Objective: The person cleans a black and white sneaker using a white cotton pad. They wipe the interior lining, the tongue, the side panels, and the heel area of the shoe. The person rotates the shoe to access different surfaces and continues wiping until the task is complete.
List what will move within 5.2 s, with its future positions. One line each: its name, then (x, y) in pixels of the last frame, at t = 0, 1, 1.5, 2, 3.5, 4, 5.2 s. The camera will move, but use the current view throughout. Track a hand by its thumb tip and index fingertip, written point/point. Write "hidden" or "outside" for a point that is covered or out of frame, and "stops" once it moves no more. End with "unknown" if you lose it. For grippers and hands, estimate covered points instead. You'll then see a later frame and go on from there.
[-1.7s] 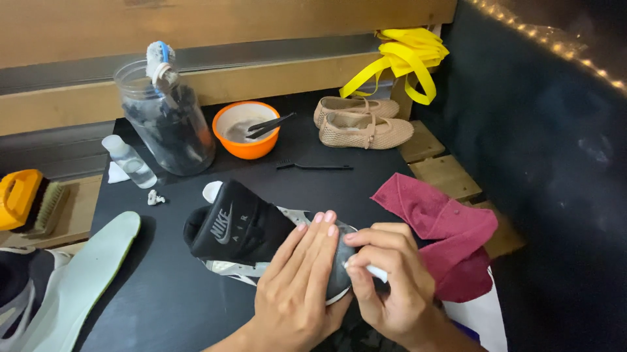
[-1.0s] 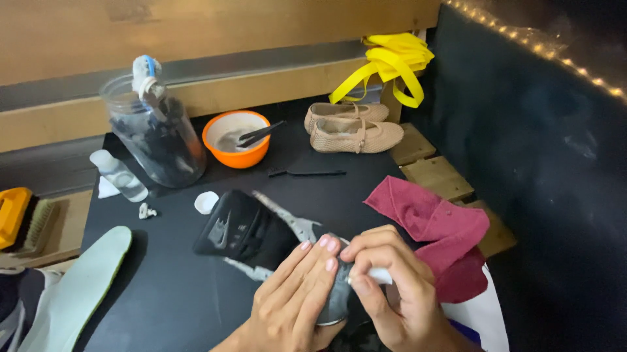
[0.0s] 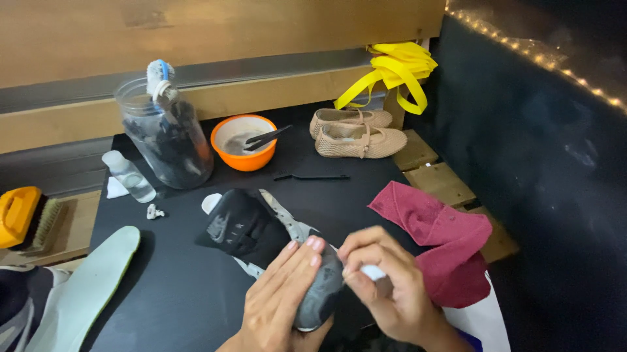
black, grey and white Nike sneaker: (277, 254) (282, 258) (284, 258) (286, 257) (270, 253) (267, 259) (284, 268)
white cotton pad: (371, 273) (367, 286) (368, 287) (360, 283) (351, 304) (341, 316) (347, 318)
left hand: (326, 292)/(318, 257) (335, 307)/(330, 261) (334, 313)/(328, 265) (328, 297)/(334, 268) (293, 300)/(313, 267) (314, 310)/(309, 268) (320, 324)/(302, 288)
right hand: (351, 270)/(348, 274) (347, 285)/(348, 287) (347, 282)/(345, 285) (339, 275)/(339, 288) (326, 296)/(326, 301) (316, 312)/(312, 310) (324, 320)/(321, 317)

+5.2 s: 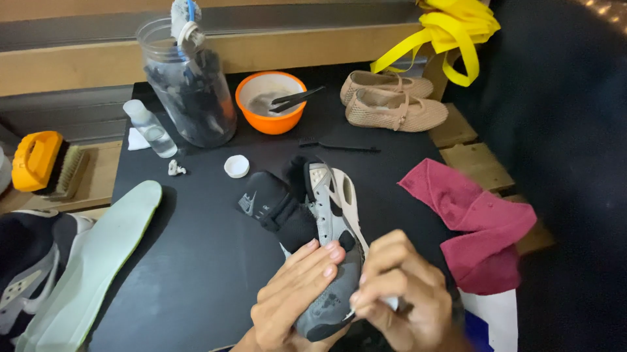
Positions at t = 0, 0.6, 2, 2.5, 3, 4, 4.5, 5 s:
black, grey and white Nike sneaker: (315, 242) (309, 241) (315, 241) (324, 247) (318, 248) (341, 178) (324, 183) (318, 180)
white cotton pad: (385, 304) (367, 311) (371, 295) (381, 292) (375, 300) (396, 201) (360, 217) (344, 227)
left hand: (352, 304)/(335, 266) (345, 311)/(324, 269) (347, 317)/(330, 273) (353, 321)/(342, 285) (349, 325)/(339, 288) (375, 244)/(364, 201) (329, 249)/(319, 231) (327, 242)/(322, 206)
right hand: (361, 304)/(354, 299) (341, 308)/(337, 302) (349, 288)/(350, 286) (357, 282)/(354, 283) (347, 290)/(347, 295) (380, 197)/(378, 189) (345, 214)/(343, 211) (328, 221)/(331, 222)

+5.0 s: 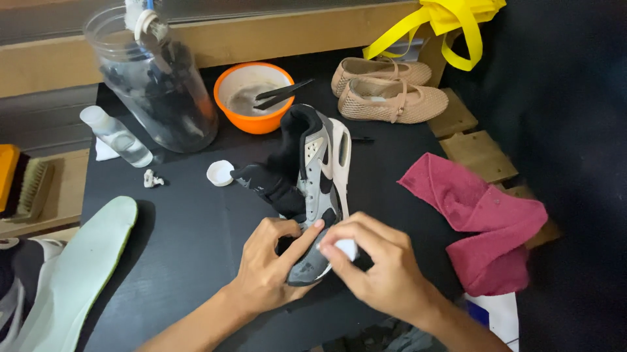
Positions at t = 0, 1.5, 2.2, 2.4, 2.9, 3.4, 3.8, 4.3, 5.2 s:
white cotton pad: (344, 249) (341, 248) (353, 234) (339, 256) (336, 234) (331, 207) (330, 182) (330, 179) (336, 179)
left hand: (324, 261)/(318, 223) (323, 263)/(314, 223) (317, 255)/(311, 220) (316, 254)/(308, 219) (308, 253)/(300, 215) (307, 250)/(292, 212) (309, 252)/(294, 213) stops
right hand: (325, 244)/(328, 245) (323, 241)/(324, 236) (335, 227)/(336, 229) (321, 252)/(321, 252) (316, 232)/(317, 233) (312, 208)/(317, 209) (315, 182)/(318, 181) (314, 180)/(316, 179) (320, 179)/(322, 181)

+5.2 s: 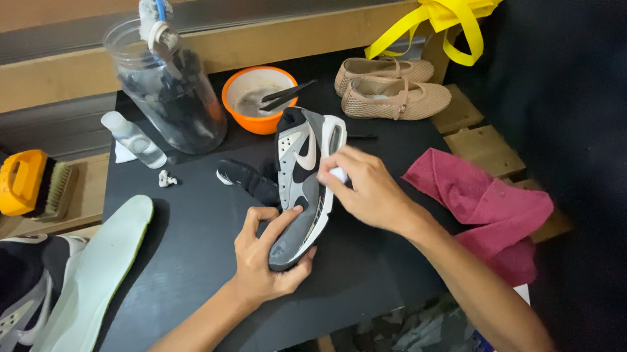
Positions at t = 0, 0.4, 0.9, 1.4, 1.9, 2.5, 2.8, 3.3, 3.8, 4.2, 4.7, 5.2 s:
white cotton pad: (337, 175) (333, 197) (318, 169) (322, 161) (323, 147) (326, 128) (326, 129) (320, 162) (309, 154) (325, 161) (337, 158) (363, 130)
right hand: (321, 175)/(324, 177) (315, 205)/(319, 208) (302, 170)/(305, 172) (307, 163)/(310, 166) (308, 150)/(310, 151) (313, 124)/(314, 128) (313, 125)/(312, 128) (303, 166)/(305, 166) (295, 156)/(298, 156) (308, 162)/(308, 162) (324, 161)/(325, 162) (343, 129)/(344, 130)

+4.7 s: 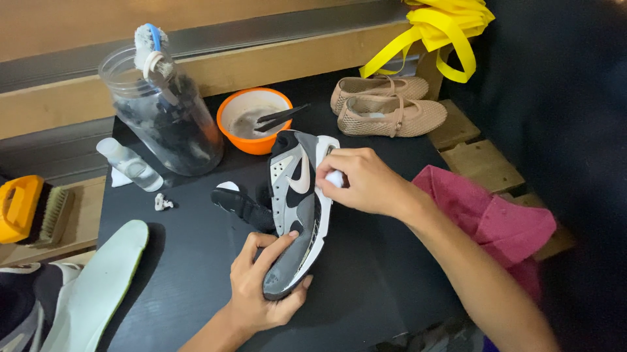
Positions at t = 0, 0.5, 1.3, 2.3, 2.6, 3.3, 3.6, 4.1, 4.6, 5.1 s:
black, grey and white Nike sneaker: (298, 212) (303, 211) (306, 211) (315, 215) (315, 215) (312, 213) (306, 212) (327, 216) (326, 275) (330, 272)
white cotton pad: (333, 179) (359, 150) (328, 161) (328, 164) (324, 173) (340, 155) (338, 155) (324, 153) (280, 164) (227, 192)
left hand: (308, 277)/(294, 234) (307, 278)/(293, 236) (319, 279)/(302, 236) (328, 283)/(323, 244) (331, 285)/(324, 244) (296, 288)/(275, 228) (281, 235)/(211, 191) (311, 253)/(284, 262) (340, 336)/(340, 340) (348, 330)/(359, 324)
right hand: (320, 182)/(322, 184) (339, 150)/(340, 150) (312, 160)/(313, 161) (316, 162)/(315, 162) (310, 172)/(312, 174) (329, 154)/(328, 154) (323, 154)/(320, 154) (328, 153)/(317, 150) (270, 174)/(266, 173) (236, 184)/(238, 182)

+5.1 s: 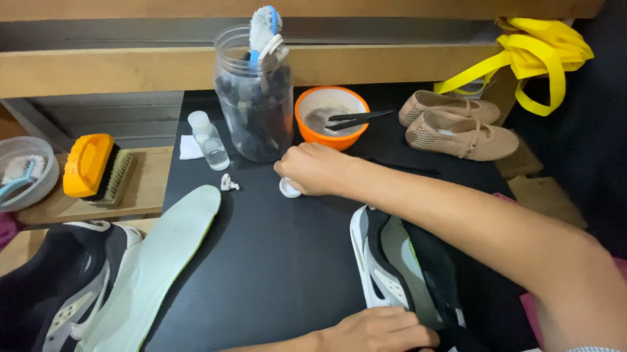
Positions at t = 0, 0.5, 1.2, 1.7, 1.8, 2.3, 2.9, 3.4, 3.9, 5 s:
black, grey and white Nike sneaker: (404, 284) (404, 287) (415, 285) (420, 260) (422, 251) (436, 254) (427, 250) (426, 249) (422, 248) (417, 248)
white cotton pad: (288, 182) (292, 178) (308, 152) (472, 188) (507, 222) (497, 244) (474, 248) (473, 248) (459, 251) (465, 234)
left hand: (425, 348)/(434, 343) outside/(429, 350) (437, 348)/(443, 338) (446, 279)/(443, 265) (440, 259)/(437, 254) (461, 256)/(462, 225) (444, 247)/(432, 263) (447, 258)/(427, 266) (441, 256)/(434, 253) (427, 254)/(415, 264)
right hand: (298, 176)/(301, 174) (305, 173)/(302, 170) (296, 165)/(301, 162) (456, 195)/(447, 186) (482, 226)/(480, 219) (481, 231)/(480, 229) (454, 236)/(459, 237) (453, 236)/(457, 236) (444, 239)/(448, 241) (452, 225)/(452, 228)

